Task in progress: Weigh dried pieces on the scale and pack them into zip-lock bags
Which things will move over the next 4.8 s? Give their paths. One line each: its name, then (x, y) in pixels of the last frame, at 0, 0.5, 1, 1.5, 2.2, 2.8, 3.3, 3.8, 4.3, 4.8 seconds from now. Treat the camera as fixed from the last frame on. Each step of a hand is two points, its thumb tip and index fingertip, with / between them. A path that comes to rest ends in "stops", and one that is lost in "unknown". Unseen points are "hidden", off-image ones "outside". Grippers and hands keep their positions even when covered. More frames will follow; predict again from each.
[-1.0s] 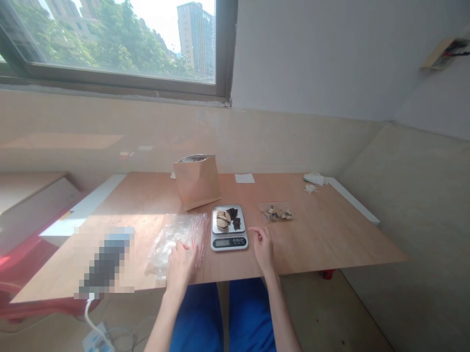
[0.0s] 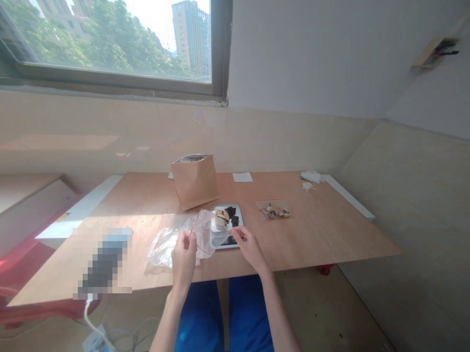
dark dried piece: (235, 221) (236, 221) (229, 210) hidden hidden (201, 236) (203, 237) (204, 238) hidden hidden
pale dried slices: (220, 221) (220, 221) (220, 221) (220, 221) (220, 221) (220, 222) (220, 222) (223, 211) (206, 231) (207, 231)
left hand: (194, 232)/(192, 245) (195, 219)/(194, 231) (198, 220)/(198, 231) (193, 222)/(193, 231) stops
right hand: (235, 230)/(231, 233) (241, 223)/(238, 223) (235, 212)/(233, 212) (237, 216)/(228, 206) (232, 211)/(228, 212) (223, 212)/(217, 211) (220, 227)/(217, 216) (221, 217)/(225, 203) (226, 215)/(221, 208) (224, 219)/(221, 213)

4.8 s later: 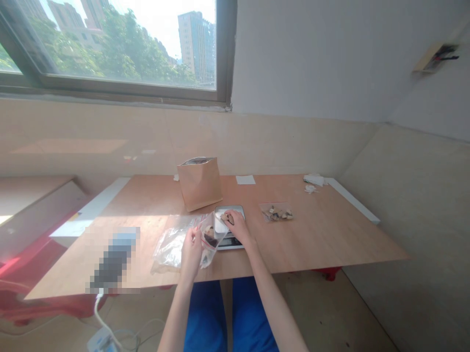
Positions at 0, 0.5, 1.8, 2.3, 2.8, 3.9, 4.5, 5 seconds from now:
clear zip-lock bag with red seal: (210, 238) (212, 239) (208, 230) (213, 225) (222, 234) stops
pale dried slices: (227, 218) (215, 221) (208, 223) (213, 216) hidden hidden hidden hidden
right hand: (227, 221)/(223, 215) (218, 227)/(219, 219) (221, 237)/(224, 222) (224, 228)/(215, 225) (243, 220)/(233, 225) (251, 218)/(243, 222) stops

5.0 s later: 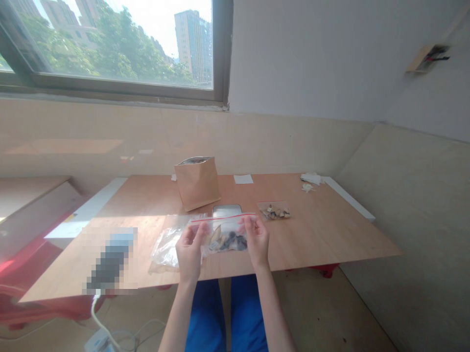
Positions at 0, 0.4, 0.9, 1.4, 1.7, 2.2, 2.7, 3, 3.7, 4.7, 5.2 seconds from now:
clear zip-lock bag with red seal: (223, 235) (222, 235) (224, 237) (222, 238) (224, 239) (222, 240) (223, 240) (223, 240) (221, 239) (224, 239) (274, 223)
left hand: (205, 224)/(207, 226) (202, 224)/(204, 226) (210, 227)/(210, 229) (207, 227)/(206, 228) (212, 229)/(212, 230) (212, 230)/(211, 228) (218, 232)/(220, 231) (216, 231)/(217, 228) (220, 229)/(219, 226) (202, 219)/(216, 224) (198, 193)/(189, 181)
right hand: (247, 217)/(242, 222) (245, 218)/(239, 224) (241, 221)/(237, 224) (238, 224)/(235, 226) (235, 227)/(233, 226) (233, 226)/(232, 228) (229, 228)/(227, 230) (229, 227)/(227, 229) (223, 226)/(222, 228) (248, 218)/(235, 226) (296, 206)/(285, 214)

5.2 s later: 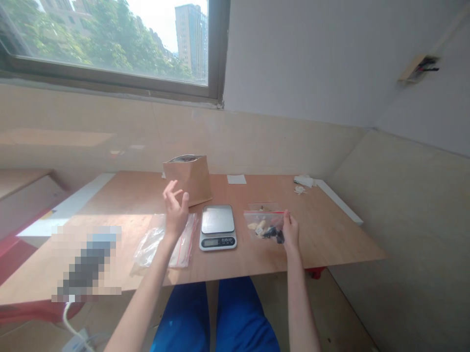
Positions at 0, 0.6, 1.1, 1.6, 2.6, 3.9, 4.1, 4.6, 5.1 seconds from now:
brown paper pouch with red label: (189, 181) (191, 186) (192, 197) (196, 208) (196, 210) (199, 208) (200, 208) (200, 207) (196, 205)
tan dried slice with dark rim: hidden hidden hidden hidden hidden (211, 224) (212, 225) (214, 226) (228, 220)
left hand: (186, 193)/(177, 180) (178, 163)/(177, 162) (182, 192)/(182, 190) (189, 220)/(191, 219) (195, 221)/(199, 218) (198, 219)/(203, 215) (198, 218)/(203, 214) (199, 218)/(204, 213) (191, 214)/(195, 211)
right hand: (286, 209)/(275, 217) (273, 221)/(275, 214) (259, 225)/(257, 217) (206, 235)/(192, 232) (200, 222)/(195, 211) (215, 231)/(206, 227) (216, 231)/(208, 229) (218, 231)/(212, 229) (234, 226)/(235, 223)

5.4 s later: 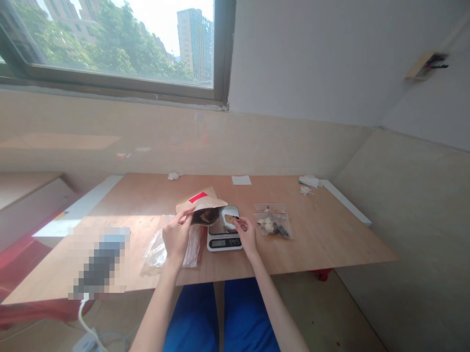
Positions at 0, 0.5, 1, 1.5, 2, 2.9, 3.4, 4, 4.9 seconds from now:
brown paper pouch with red label: (201, 205) (201, 205) (203, 206) (204, 207) (204, 207) (204, 206) (204, 207) (204, 204) (199, 193)
bunch of tan and dark dried pieces: hidden hidden hidden hidden hidden hidden hidden (211, 221) (224, 211)
left hand: (191, 213)/(194, 208) (194, 214)/(196, 211) (197, 217)/(200, 215) (201, 220)/(205, 216) (200, 219)/(204, 216) (202, 218)/(205, 215) (202, 219)/(205, 215) (199, 209)/(203, 206) (189, 187)/(189, 185)
right hand: (235, 220)/(237, 219) (234, 213)/(235, 216) (215, 225)/(206, 221) (213, 226)/(205, 222) (217, 228)/(210, 226) (217, 228)/(208, 222) (216, 227)/(207, 226) (220, 219)/(213, 220) (231, 213)/(231, 211)

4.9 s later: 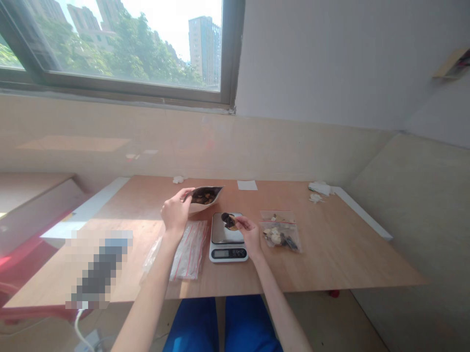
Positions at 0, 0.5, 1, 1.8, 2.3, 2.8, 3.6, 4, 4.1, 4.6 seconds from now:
brown paper pouch with red label: (203, 199) (205, 202) (205, 204) (206, 204) (206, 205) (207, 206) (205, 212) stops
bunch of tan and dark dried pieces: (228, 220) (223, 229) (222, 231) (221, 228) (221, 228) (221, 228) hidden hidden hidden hidden
left hand: (192, 193)/(193, 190) (192, 198)/(194, 194) (194, 198)/(196, 195) (193, 202)/(195, 198) (194, 203)/(196, 199) (195, 205)/(197, 201) (199, 228)/(203, 223) (198, 229)/(202, 223) (198, 229)/(202, 223) (195, 227)/(198, 220)
right hand: (236, 222)/(236, 219) (230, 232)/(223, 231) (227, 234)/(220, 226) (238, 232)/(232, 228) (236, 227)/(228, 226) (235, 231)/(234, 220) unknown

